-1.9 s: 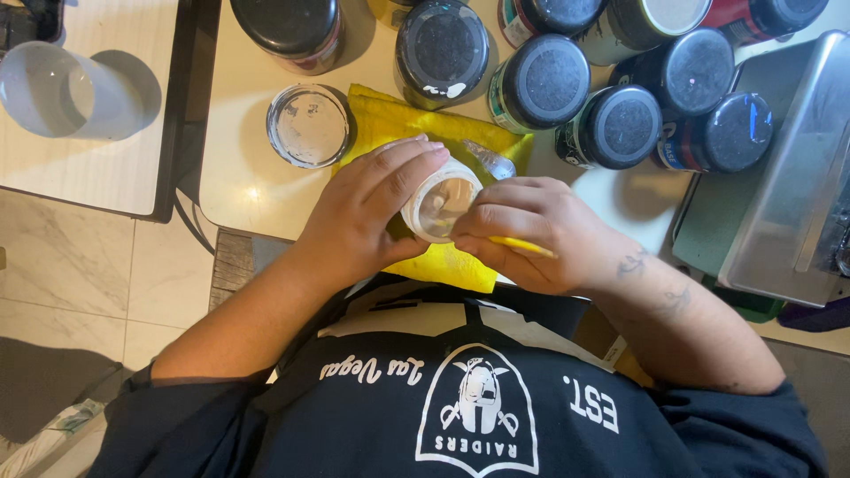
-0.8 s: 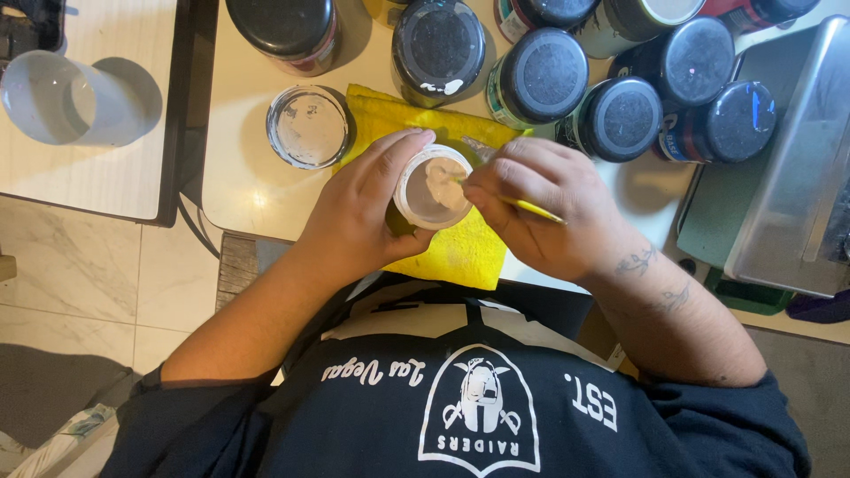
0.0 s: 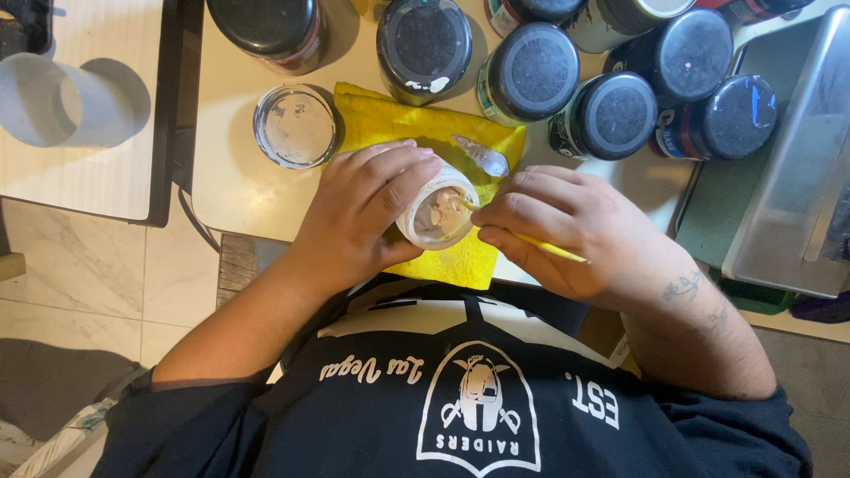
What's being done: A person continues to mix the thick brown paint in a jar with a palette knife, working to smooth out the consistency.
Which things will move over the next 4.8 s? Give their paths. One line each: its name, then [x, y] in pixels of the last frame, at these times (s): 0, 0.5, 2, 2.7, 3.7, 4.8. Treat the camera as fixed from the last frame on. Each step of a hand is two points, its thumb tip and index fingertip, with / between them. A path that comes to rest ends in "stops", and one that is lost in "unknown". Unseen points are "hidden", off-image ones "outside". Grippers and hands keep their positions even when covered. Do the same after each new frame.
open jar of light brown paint: [437, 208] [439, 211] [437, 207] [432, 196] [419, 183] [442, 187]
thin yellow-handled mixing tool: [526, 236] [515, 228] [507, 227] [515, 234] [477, 165] [535, 221]
left hand: [440, 235]/[433, 167] [440, 233]/[437, 170] [436, 235]/[434, 161] [435, 221]/[433, 150] [431, 220]/[406, 134] [437, 202]/[453, 144]
right hand: [485, 240]/[482, 218] [483, 226]/[481, 211] [466, 228]/[464, 216] [475, 218]/[459, 208] [439, 168]/[440, 171] [501, 221]/[490, 212]

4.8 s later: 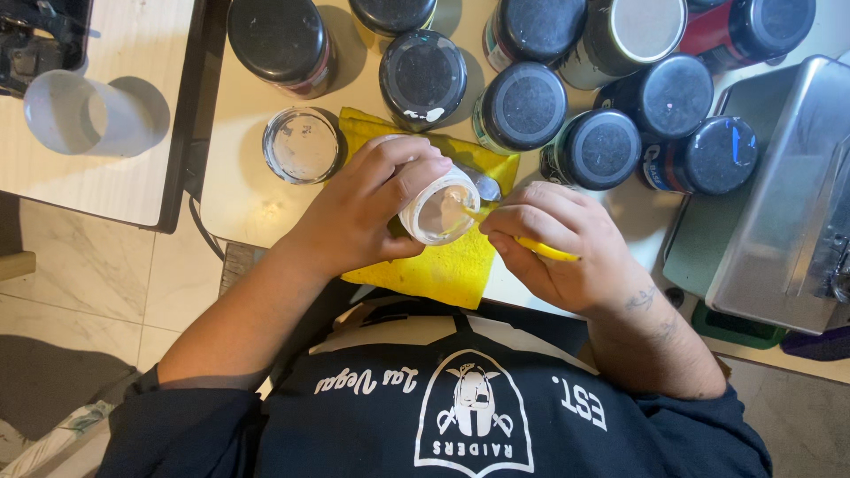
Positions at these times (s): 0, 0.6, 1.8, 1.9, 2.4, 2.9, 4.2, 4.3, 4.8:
open jar of light brown paint: [440, 206] [444, 202] [446, 199] [447, 201] [446, 201] [448, 202] [422, 199] [422, 202] [413, 198]
thin yellow-handled mixing tool: [526, 243] [519, 244] [520, 244] [517, 246] [532, 248] [508, 255] [488, 221] [478, 218] [456, 226]
right hand: [494, 241]/[484, 232] [487, 235]/[478, 236] [488, 236]/[475, 238] [484, 239]/[474, 241] [491, 240]/[479, 240] [478, 248]/[473, 252] [452, 211]/[442, 209] [450, 201]/[448, 204] [427, 220]/[418, 210]

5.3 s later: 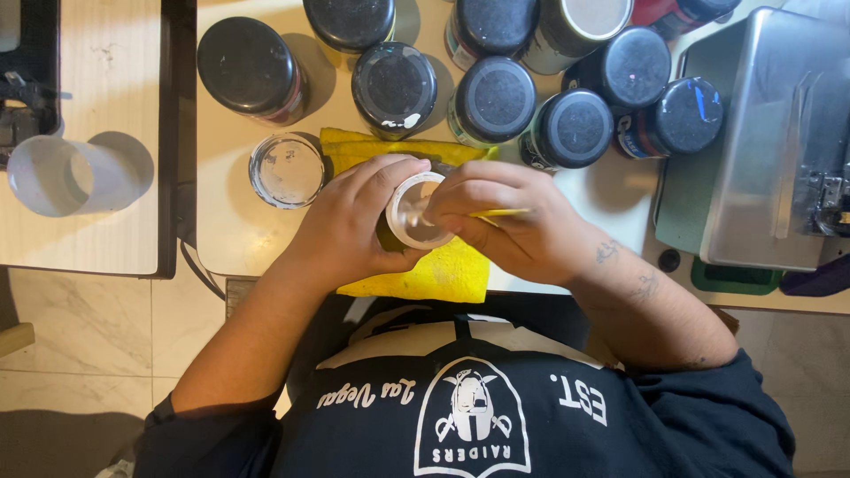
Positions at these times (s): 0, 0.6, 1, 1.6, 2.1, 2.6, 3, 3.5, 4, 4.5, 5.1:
open jar of light brown paint: [418, 211] [428, 214] [430, 217] [429, 217] [430, 216] [430, 212] [429, 216] [428, 224] [429, 219] [430, 226] [432, 229]
thin yellow-handled mixing tool: [489, 212] [514, 231] [528, 247] [507, 219] [522, 245] [514, 254] [504, 246] [491, 238] [507, 258] [510, 212] [504, 246]
left hand: [424, 242]/[421, 166] [428, 245]/[427, 167] [429, 249]/[430, 168] [429, 247]/[427, 167] [432, 247]/[430, 165] [435, 250]/[429, 163] [435, 257]/[433, 168] [434, 251]/[437, 175] [433, 248]/[435, 167] [425, 249]/[437, 177] [431, 262]/[435, 182]
right hand: [447, 217]/[435, 222] [485, 226]/[480, 230] [493, 228]/[484, 232] [475, 217]/[463, 217] [481, 235]/[467, 236] [478, 235]/[473, 235] [467, 243]/[471, 224] [459, 246]/[446, 234] [471, 255]/[464, 245] [478, 221]/[465, 218] [469, 246]/[469, 237]

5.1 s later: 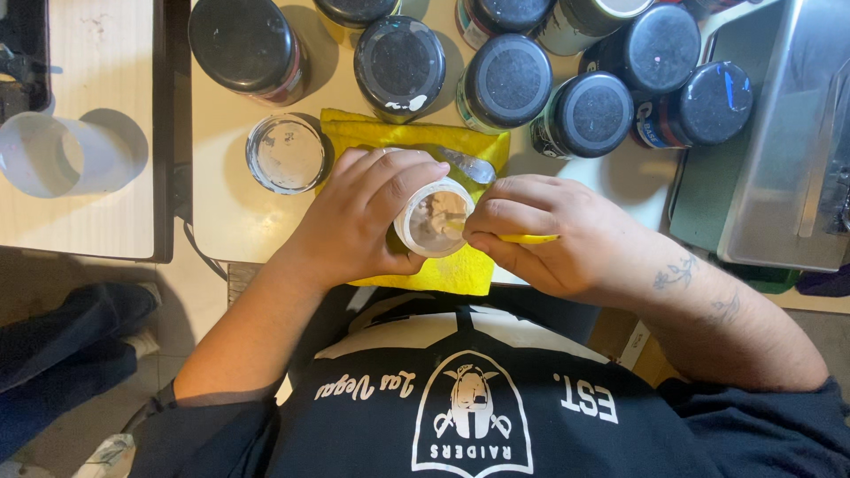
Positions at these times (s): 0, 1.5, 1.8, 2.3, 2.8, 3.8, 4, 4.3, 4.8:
thin yellow-handled mixing tool: [510, 238] [510, 235] [508, 248] [508, 242] [503, 242] [496, 244] [491, 242] [499, 233] [497, 225]
right hand: [472, 237]/[473, 228] [466, 231]/[468, 210] [469, 245]/[475, 229] [467, 237]/[472, 223] [455, 242]/[461, 224] [451, 258]/[465, 233] [451, 243]/[469, 228] [457, 228]/[467, 214] [451, 230]/[460, 218]

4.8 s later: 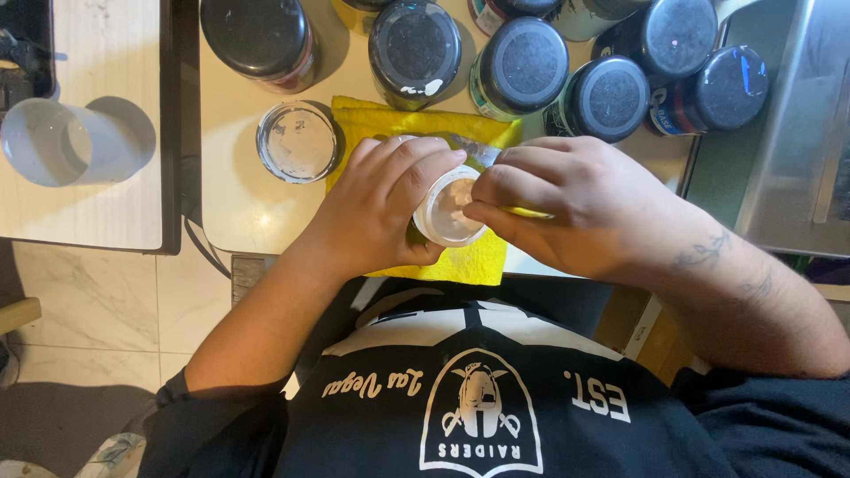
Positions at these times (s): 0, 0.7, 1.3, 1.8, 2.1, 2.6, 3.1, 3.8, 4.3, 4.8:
open jar of light brown paint: [450, 207] [446, 214] [455, 213] [428, 183] [430, 189] [437, 194] [434, 191] stops
thin yellow-handled mixing tool: [518, 211] [520, 200] [537, 248] [479, 198] [487, 201] [491, 200] [489, 199] [479, 200] [486, 221] [486, 241]
left hand: [449, 238]/[456, 156] [455, 257]/[439, 157] [470, 254]/[439, 165] [462, 218]/[414, 135] [455, 226]/[418, 138] [455, 221]/[423, 150] [453, 224]/[424, 142] [459, 219]/[421, 139] [449, 220]/[421, 139] [456, 218]/[420, 139]
right hand: [470, 217]/[480, 205] [474, 215]/[483, 187] [514, 253]/[509, 223] [505, 245]/[491, 218] [517, 245]/[505, 223] [522, 243]/[513, 222] [499, 228]/[498, 215] [459, 223]/[485, 211] [469, 233]/[465, 206] [457, 242]/[449, 226]

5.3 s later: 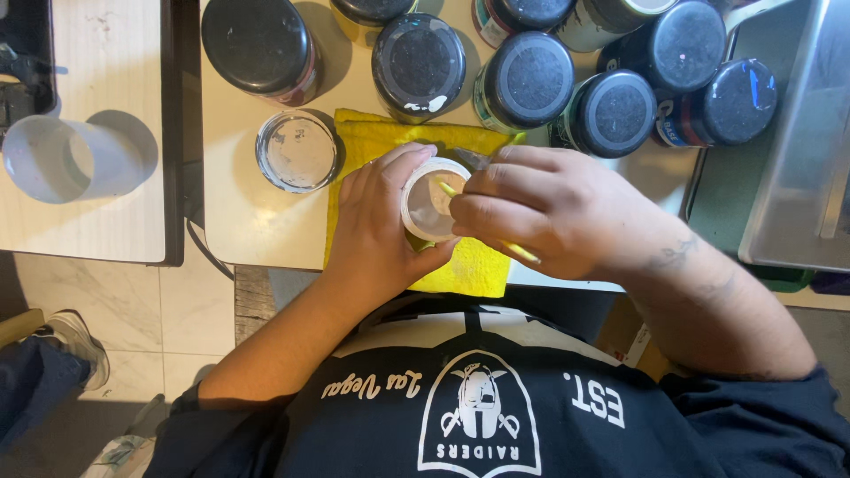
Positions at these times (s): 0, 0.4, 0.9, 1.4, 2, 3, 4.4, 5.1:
open jar of light brown paint: [434, 199] [436, 202] [438, 201] [440, 197] [438, 197] [449, 193] [451, 197] [455, 191]
thin yellow-handled mixing tool: [501, 238] [496, 206] [510, 186] [526, 195] [511, 215] [540, 225] [512, 239] [527, 230]
left hand: [455, 231]/[425, 155] [456, 229]/[425, 154] [457, 235]/[423, 154] [462, 229]/[424, 151] [454, 230]/[423, 154] [456, 241]/[444, 147] [444, 243]/[460, 148] [445, 243]/[456, 142]
right hand: [467, 229]/[458, 213] [459, 222]/[460, 207] [469, 183]/[479, 175] [484, 185]/[484, 182] [468, 198]/[483, 195] [502, 223]/[496, 207] [477, 253]/[481, 229] [499, 237]/[494, 214]

